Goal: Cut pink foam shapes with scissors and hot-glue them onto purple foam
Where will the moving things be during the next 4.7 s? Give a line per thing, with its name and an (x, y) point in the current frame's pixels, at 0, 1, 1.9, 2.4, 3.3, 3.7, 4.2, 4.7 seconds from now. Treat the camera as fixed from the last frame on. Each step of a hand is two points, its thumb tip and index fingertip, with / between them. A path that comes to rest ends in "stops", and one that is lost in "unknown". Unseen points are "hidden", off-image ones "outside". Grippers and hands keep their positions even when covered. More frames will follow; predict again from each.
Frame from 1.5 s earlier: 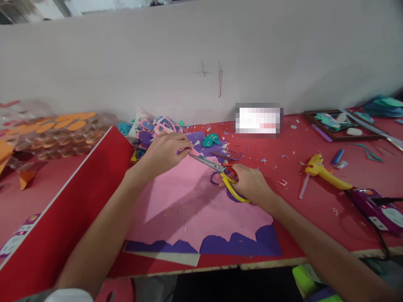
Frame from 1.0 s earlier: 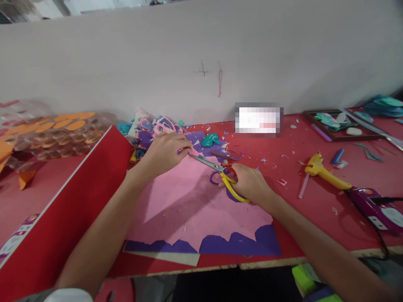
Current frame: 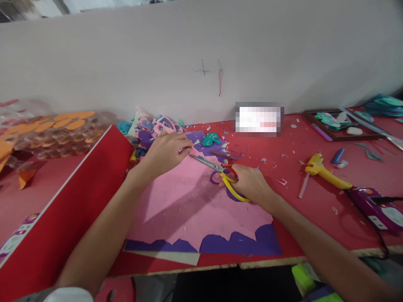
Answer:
yellow and red handled scissors: (222, 169) (223, 169) (231, 166) (227, 172) stops
jagged pink foam scrap: (190, 150) (179, 142) hidden hidden hidden hidden hidden hidden
left hand: (187, 148)/(191, 151) (170, 153)/(171, 154) (200, 143)/(193, 153) (203, 146)/(198, 158) (201, 146)/(200, 155) (199, 143)/(198, 154) (194, 140)/(196, 147) (197, 141)/(196, 149)
right hand: (224, 175)/(234, 177) (221, 176)/(235, 178) (229, 176)/(229, 181) (222, 182)/(230, 187) (221, 181)/(233, 186) (222, 182)/(232, 185) stops

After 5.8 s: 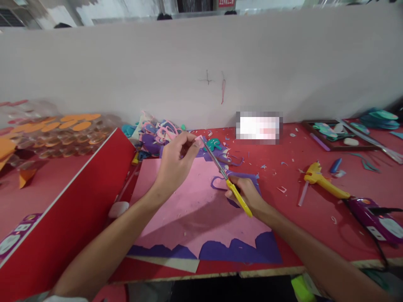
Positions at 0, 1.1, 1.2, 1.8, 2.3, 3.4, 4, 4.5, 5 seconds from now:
small pink foam piece: (200, 141) (209, 151) (208, 151) (208, 148) (206, 146) (210, 149) (211, 149) (206, 148) (206, 148)
left hand: (199, 141)/(198, 150) (209, 151)/(206, 159) (209, 151)/(207, 158) (207, 149)/(204, 156) (205, 147)/(201, 157) (209, 148)/(202, 159) (211, 151)/(208, 160) (204, 148)/(204, 155) (206, 148)/(204, 155)

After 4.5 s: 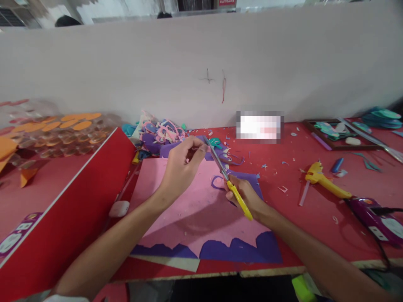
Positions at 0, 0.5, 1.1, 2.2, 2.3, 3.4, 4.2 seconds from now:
yellow and red handled scissors: (228, 180) (228, 179) (228, 179) (228, 177) (227, 174) (226, 179) (239, 172)
small pink foam piece: (207, 147) (206, 147) (204, 146) (200, 143) (196, 141) (207, 146) (206, 143)
left hand: (204, 147)/(204, 154) (207, 147)/(204, 155) (204, 146)/(201, 154) (202, 145)/(202, 136) (198, 142)/(201, 135) (204, 147)/(202, 155) (205, 148)/(203, 157)
right hand: (220, 191)/(228, 191) (220, 190)/(230, 192) (222, 190)/(231, 192) (221, 188)/(232, 193) (230, 184)/(229, 195) (225, 187)/(220, 191) (240, 182)/(232, 188)

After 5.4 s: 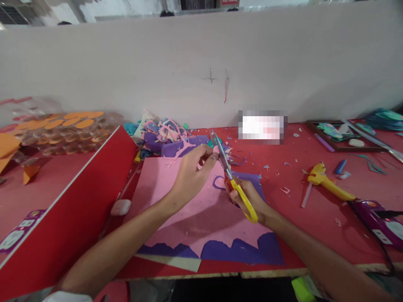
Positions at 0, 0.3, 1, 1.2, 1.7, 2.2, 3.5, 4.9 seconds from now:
small pink foam piece: (215, 150) (215, 149) (210, 147) (209, 147) (204, 143) (207, 146) (212, 146) (213, 146)
left hand: (216, 154)/(213, 164) (213, 153)/(213, 161) (207, 148)/(208, 154) (206, 146)/(207, 153) (202, 143)/(205, 150) (210, 146)/(208, 149) (213, 148)/(208, 156) (212, 149)/(209, 157)

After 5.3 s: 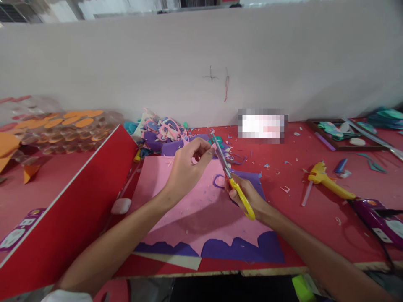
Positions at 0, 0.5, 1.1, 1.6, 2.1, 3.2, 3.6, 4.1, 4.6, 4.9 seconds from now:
small pink foam piece: (213, 147) (214, 148) (215, 148) (214, 147) (211, 147) (208, 146) (206, 145) (206, 144) (211, 149) (209, 147)
left hand: (213, 149)/(209, 158) (215, 150)/(211, 159) (216, 150)/(213, 159) (213, 150)/(212, 157) (210, 149)/(210, 155) (205, 147)/(207, 152) (204, 146)/(205, 151) (205, 144)/(205, 152) (209, 149)/(209, 155) (208, 147)/(207, 154)

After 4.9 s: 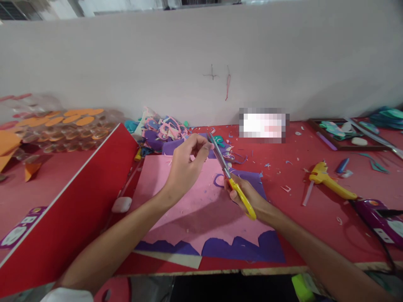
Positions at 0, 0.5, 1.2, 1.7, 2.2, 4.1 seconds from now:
yellow and red handled scissors: (230, 178) (231, 177) (230, 178) (251, 158) (254, 154) hidden
small pink foam piece: (210, 146) (213, 148) (209, 145) (227, 165) (229, 173) hidden
left hand: (209, 146)/(208, 153) (210, 147)/(211, 154) (206, 146)/(207, 152) (225, 164)/(225, 168) (227, 172)/(228, 173) unknown
right hand: (228, 191)/(229, 191) (225, 187)/(230, 191) (223, 188)/(231, 192) (252, 163)/(245, 176) (253, 156)/(247, 172) (328, 185)/(328, 180)

